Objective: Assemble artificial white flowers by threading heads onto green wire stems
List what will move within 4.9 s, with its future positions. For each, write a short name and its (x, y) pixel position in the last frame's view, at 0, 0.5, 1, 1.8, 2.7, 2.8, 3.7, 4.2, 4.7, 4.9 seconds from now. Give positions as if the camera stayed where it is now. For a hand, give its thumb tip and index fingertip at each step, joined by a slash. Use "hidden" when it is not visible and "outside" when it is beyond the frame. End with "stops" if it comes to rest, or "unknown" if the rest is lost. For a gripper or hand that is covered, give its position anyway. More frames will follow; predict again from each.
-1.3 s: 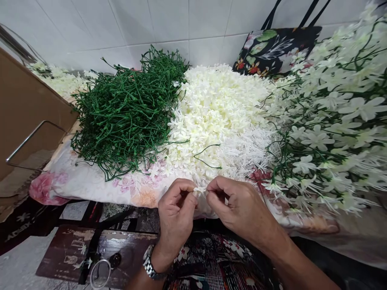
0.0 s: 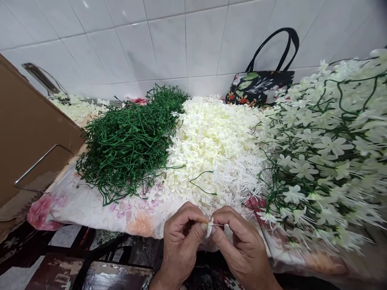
green wire stem: (198, 179) (198, 179) (198, 179) (195, 171) hidden hidden (159, 172) (172, 202) (179, 199) (174, 202)
white flower head: (210, 227) (207, 220) (226, 220) (227, 230) (220, 227) (219, 227) stops
left hand: (207, 221)/(210, 228) (202, 217)/(206, 223) (201, 203)/(212, 205) (193, 158)/(195, 163) outside (298, 49)/(305, 58) (149, 173)/(159, 172) (159, 215)/(171, 210) (166, 195)/(172, 205) (163, 203)/(168, 210)
right hand: (216, 221)/(212, 231) (216, 228)/(214, 211) (235, 221)/(229, 219) (232, 232)/(227, 232) unknown

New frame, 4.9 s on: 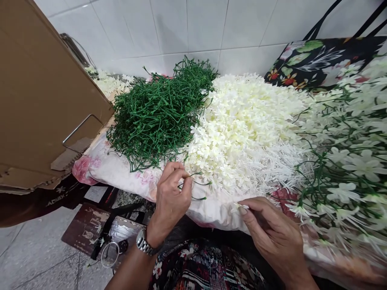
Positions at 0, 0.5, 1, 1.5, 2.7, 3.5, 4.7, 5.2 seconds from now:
green wire stem: (195, 179) (215, 205) (222, 215) (226, 212) (225, 213) (213, 203) (207, 186) (200, 181)
white flower head: (238, 207) (233, 215) (230, 219) (231, 215) (231, 215) (221, 201) (219, 192) (209, 184)
left hand: (186, 177)/(190, 183) (212, 206)/(217, 211) (217, 212)/(226, 219) (215, 210)/(227, 219) (217, 212)/(226, 223) (212, 203)/(216, 208) (206, 186)/(216, 176) (206, 184)/(214, 182)
right hand: (243, 208)/(240, 208) (242, 214)/(238, 217) (235, 217)/(231, 224) (235, 210)/(232, 217) (237, 217)/(231, 220) (240, 219)/(236, 210) (232, 193)/(232, 205) (240, 199)/(233, 203)

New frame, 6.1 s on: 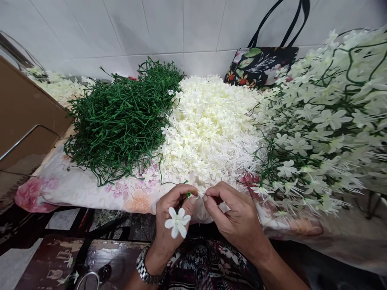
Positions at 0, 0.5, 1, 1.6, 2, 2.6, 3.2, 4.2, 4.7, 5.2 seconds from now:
green wire stem: (187, 195) (196, 202) (200, 208) (199, 206) (197, 206) (197, 207) (199, 210) (214, 204) hidden hidden
green wire stem: (167, 182) (167, 182) (167, 182) (167, 182) (167, 182) (167, 182) (167, 182) (167, 182) (166, 174) (169, 187)
white flower head: (177, 222) (186, 228) (195, 237) (196, 230) (196, 229) (195, 227) (192, 232) (227, 243) hidden hidden
white flower head: (200, 195) (205, 209) (207, 208) (204, 206) (202, 206) (201, 205) (204, 211) (246, 205) hidden hidden
left hand: (194, 197)/(198, 195) (191, 204)/(202, 197) (194, 208)/(204, 207) (197, 206)/(201, 219) (197, 205)/(200, 219) (197, 206)/(200, 218) (197, 210)/(201, 219) (194, 213)/(201, 186) (174, 184)/(183, 185) (165, 192)/(173, 188)
right hand: (210, 195)/(207, 202) (214, 207)/(214, 217) (214, 205)/(211, 214) (208, 204)/(206, 212) (207, 204)/(205, 211) (206, 204)/(204, 210) (210, 210)/(205, 215) (252, 207)/(249, 210) unknown

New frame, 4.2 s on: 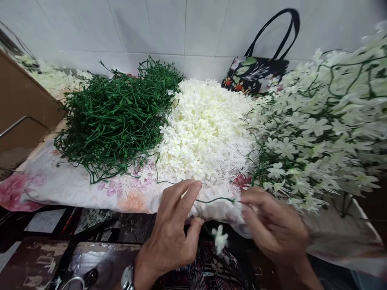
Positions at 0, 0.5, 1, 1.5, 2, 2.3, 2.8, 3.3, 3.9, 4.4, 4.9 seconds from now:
green wire stem: (164, 181) (162, 173) (165, 185) (168, 196) (179, 192) (183, 185) (165, 184) (159, 192) (166, 193) (169, 197) (168, 209)
white flower head: hidden hidden hidden hidden hidden hidden (183, 181) (171, 195) (179, 196) (183, 201) (191, 205)
left hand: (188, 211)/(196, 185) (170, 183)/(178, 184) (160, 190)/(169, 186) (166, 199)/(174, 200) (182, 191)/(189, 189) (193, 183)/(200, 188) (180, 182)/(184, 180) (170, 194)/(170, 191) (176, 195)/(180, 195) (177, 201)/(181, 199) (171, 212)/(174, 208)

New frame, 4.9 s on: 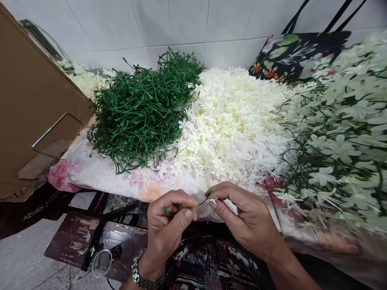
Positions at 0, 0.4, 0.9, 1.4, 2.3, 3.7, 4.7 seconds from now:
green wire stem: (190, 206) (196, 205) (193, 205) (196, 208) (198, 204) (198, 201) (212, 217)
white flower head: (213, 204) (212, 211) (215, 208) (212, 209) (209, 201) (209, 199) (223, 254)
left hand: (194, 210)/(197, 205) (202, 208)/(208, 200) (198, 204)/(205, 209) (201, 204)/(208, 211) (196, 199)/(207, 206) (199, 199)/(206, 206) (209, 212)/(218, 218)
right hand: (218, 200)/(212, 204) (217, 208)/(210, 213) (219, 206)/(211, 209) (218, 207)/(212, 212) (214, 197)/(208, 203) (215, 198)/(209, 203) (222, 219)/(210, 213)

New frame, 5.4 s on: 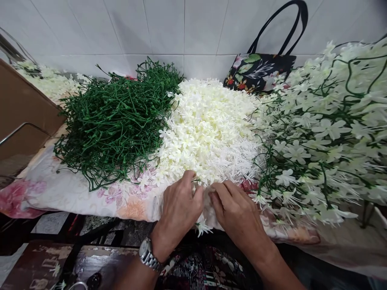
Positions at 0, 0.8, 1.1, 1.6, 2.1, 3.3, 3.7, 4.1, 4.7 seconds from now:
green wire stem: (198, 193) (175, 201) (171, 200) (166, 198) (166, 197) (170, 200) (177, 205) (184, 214) (181, 214)
white flower head: (202, 228) (174, 260) (167, 263) (164, 264) (160, 268) (171, 271) (179, 269) (174, 264) (178, 271)
white flower head: hidden hidden hidden hidden (193, 193) (191, 202) (187, 205) (188, 207) (190, 211)
left hand: (196, 185)/(198, 180) (173, 202)/(177, 209) (167, 202)/(174, 208) (166, 201)/(168, 208) (168, 202)/(168, 210) (175, 204)/(173, 211) (176, 207)/(180, 216) (174, 213)/(184, 223) (184, 215)/(188, 221)
right hand: (216, 191)/(211, 194) (215, 202)/(208, 203) (210, 205)/(202, 207) (210, 209)/(201, 206) (196, 192)/(192, 196) (201, 207)/(196, 212) (194, 205)/(192, 213) (197, 207)/(195, 216) (197, 209)/(195, 216)

